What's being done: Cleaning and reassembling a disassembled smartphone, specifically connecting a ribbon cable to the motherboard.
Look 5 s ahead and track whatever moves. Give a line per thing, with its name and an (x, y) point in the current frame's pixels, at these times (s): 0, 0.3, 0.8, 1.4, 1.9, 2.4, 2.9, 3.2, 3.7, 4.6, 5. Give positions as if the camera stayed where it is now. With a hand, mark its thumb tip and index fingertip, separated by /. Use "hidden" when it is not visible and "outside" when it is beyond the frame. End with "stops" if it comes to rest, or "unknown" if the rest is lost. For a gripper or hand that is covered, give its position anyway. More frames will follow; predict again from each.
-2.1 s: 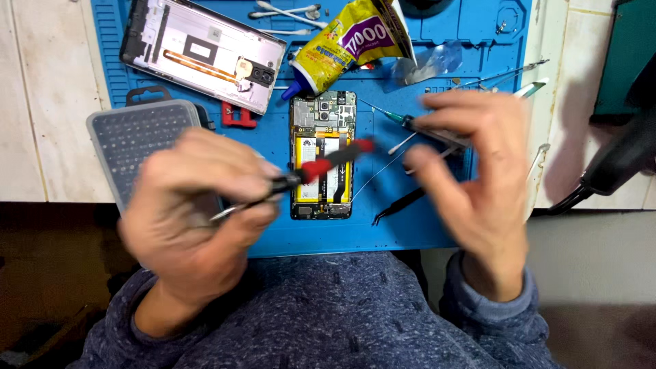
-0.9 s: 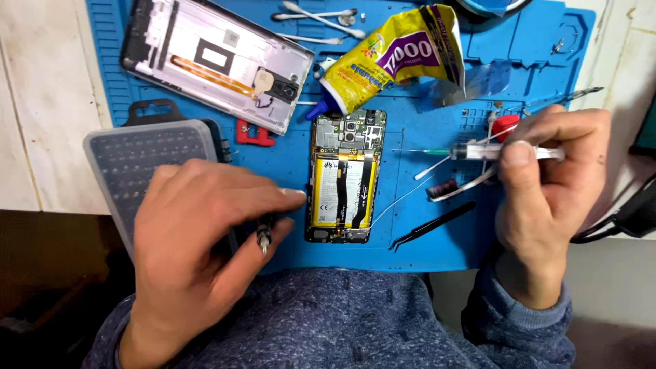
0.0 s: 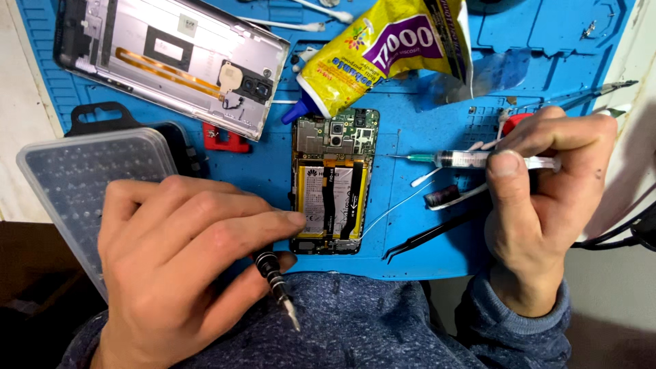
red and black screwdriver: (266, 261) (270, 262) (269, 271) (283, 266) (287, 274) (290, 276) (296, 274) (297, 275) (296, 276) (299, 277) (302, 271)
syringe with green needle hub: (476, 160) (494, 159) (477, 152) (478, 162) stops
white cotton swab: (436, 171) (436, 171) (436, 171) (436, 171) (436, 171) (419, 171) (416, 152) (413, 156) (414, 153) (460, 132) (464, 119)
toothbrush with dark bristles: (480, 190) (480, 190) (480, 190) (480, 190) (480, 190) (480, 190) (480, 190) (480, 190) (480, 190) (480, 190) (468, 202)
left hand: (271, 259)/(296, 217) (267, 259)/(299, 218) (263, 259)/(297, 228) (283, 261)/(306, 227) (281, 275)/(308, 233) (291, 276)/(316, 236) (294, 283)/(319, 231) (296, 284)/(320, 233) (296, 282)/(320, 232) (297, 282)/(320, 234) (305, 269)/(325, 233)
right hand: (504, 152)/(526, 149) (523, 152)/(549, 148) (496, 160)/(522, 169) (454, 165)/(456, 145) (435, 159)/(473, 167) (431, 162)/(463, 158) (408, 150)/(416, 141) (397, 153)/(413, 142) (403, 152)/(418, 142) (463, 139)/(490, 125) (483, 205)/(479, 177)

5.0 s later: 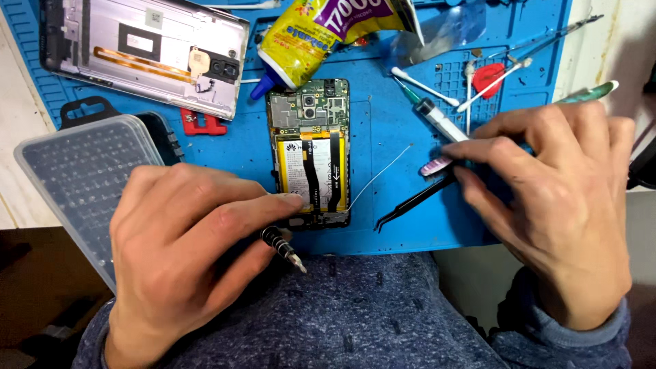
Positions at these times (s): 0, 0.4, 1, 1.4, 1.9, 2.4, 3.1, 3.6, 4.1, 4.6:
red and black screwdriver: (272, 237) (277, 233) (276, 240) (279, 240) (284, 238) (287, 238) (293, 236) stops
white cotton swab: (425, 87) (425, 87) (425, 87) (425, 87) (425, 87) (425, 87) (425, 87) (425, 86) (382, 133) (381, 135)
toothbrush with dark bristles: (441, 164) (500, 148) (582, 128) (377, 123) (365, 123) (440, 133) (428, 148) stops
left hand: (272, 233)/(293, 202) (276, 233)/(294, 201) (274, 238)/(293, 206) (276, 242)/(293, 201) (283, 240)/(299, 201) (286, 240)/(298, 201) (292, 238)/(301, 201) stops
right hand: (458, 167)/(450, 140) (433, 176)/(450, 163) (563, 160)/(574, 113) (396, 131)/(389, 118) (391, 133)/(375, 119) (424, 130)/(414, 116) (437, 94)/(461, 89) (444, 90)/(459, 88) (398, 141)/(413, 128) (393, 140)/(408, 127)

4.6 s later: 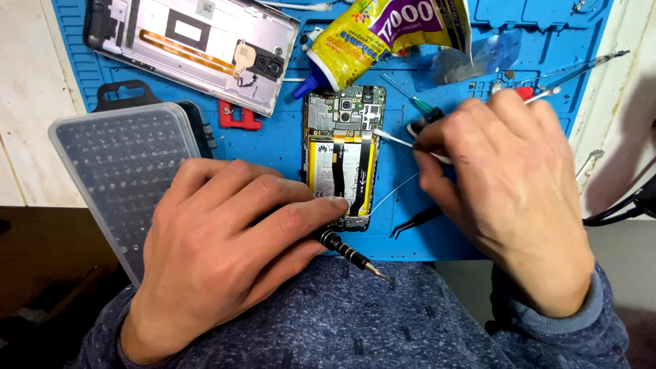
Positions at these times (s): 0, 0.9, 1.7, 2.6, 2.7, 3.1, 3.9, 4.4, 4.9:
white cotton swab: (411, 145) (458, 118) stops
left hand: (330, 241)/(339, 202) (339, 242)/(332, 208) (340, 236)/(314, 216) stops
right hand: (418, 150)/(436, 139) (410, 158)/(429, 144) (373, 148)/(390, 131) (373, 143)/(396, 131) (371, 142)/(393, 132) (375, 146)/(391, 121) (377, 151)/(377, 115) (365, 151)/(359, 114) (368, 147)/(373, 124)

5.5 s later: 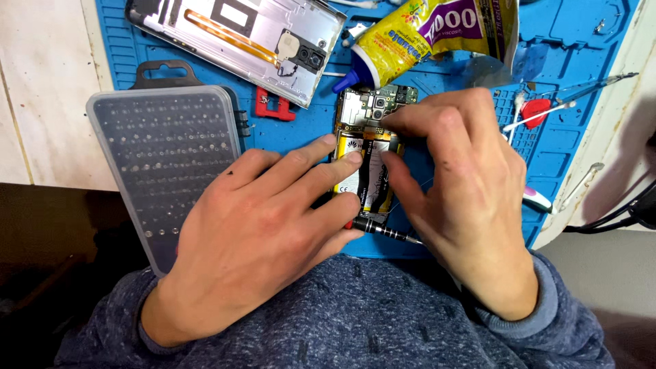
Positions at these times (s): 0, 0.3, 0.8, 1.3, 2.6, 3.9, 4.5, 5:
thin white antenna cable: (410, 191) (410, 191) (410, 191) (410, 191) (410, 191) (410, 191) (416, 193) (425, 197)
right hand: (390, 146)/(395, 116) (393, 144)/(393, 124) (524, 142)/(547, 130) (504, 140)/(526, 138) (398, 140)/(402, 114) (444, 179)/(463, 182) (457, 170)/(479, 183) (460, 190)/(475, 184)

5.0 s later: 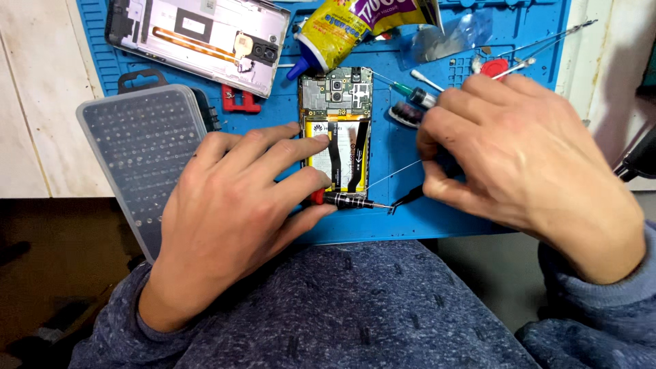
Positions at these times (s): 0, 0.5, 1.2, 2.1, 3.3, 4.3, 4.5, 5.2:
red and black screwdriver: (331, 198) (330, 194) (365, 216) stops
toothbrush with dark bristles: (405, 115) (405, 115) (438, 141) (455, 138) (468, 138) (492, 138) (483, 151) (493, 159)
thin white antenna cable: (397, 172) (393, 153) (396, 146) (389, 143) hidden (388, 144) stops
left hand: (329, 210)/(313, 185) (327, 206)/(317, 185) (397, 163)/(373, 144) (386, 155)/(371, 162) (383, 149)/(370, 158) (376, 152)/(364, 168) stops
right hand: (429, 160)/(442, 152) (435, 149)/(430, 144) (424, 151)/(445, 131) (440, 134)/(457, 130) (459, 133)/(473, 134) (479, 125)/(487, 111) (459, 137)/(461, 121) (462, 143)/(460, 129)

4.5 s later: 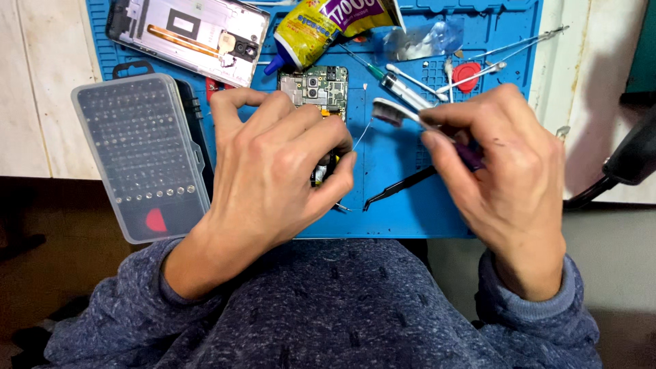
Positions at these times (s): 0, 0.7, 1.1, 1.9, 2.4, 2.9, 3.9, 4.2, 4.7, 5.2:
toothbrush with dark bristles: (458, 148) (467, 155) (466, 156) (411, 160) stops
thin white antenna cable: (362, 135) (360, 136) (362, 137) (345, 150) (351, 166) (359, 148) stops
black ribbon cable with white arrow: (333, 150) (333, 150) (333, 150) (333, 150) (333, 150) (333, 150) (333, 172) (341, 182) (337, 192) (336, 180)
left hand: (343, 138)/(333, 154) (342, 136)/(332, 151) (345, 136)/(333, 151) (335, 149)/(316, 154) (299, 157)/(280, 146) (308, 113)/(296, 116) (328, 147)/(312, 155) (324, 160)/(311, 168) (322, 174)/(311, 175) (316, 157)/(314, 165)
right hand: (427, 128)/(429, 113) (430, 134)/(427, 120) (431, 135)/(428, 121) (341, 155)/(350, 150) (357, 135)/(371, 140) (344, 144)/(375, 125) (356, 149)/(368, 136) (345, 169)/(361, 147) (352, 163)/(369, 126) (366, 149)/(374, 130)

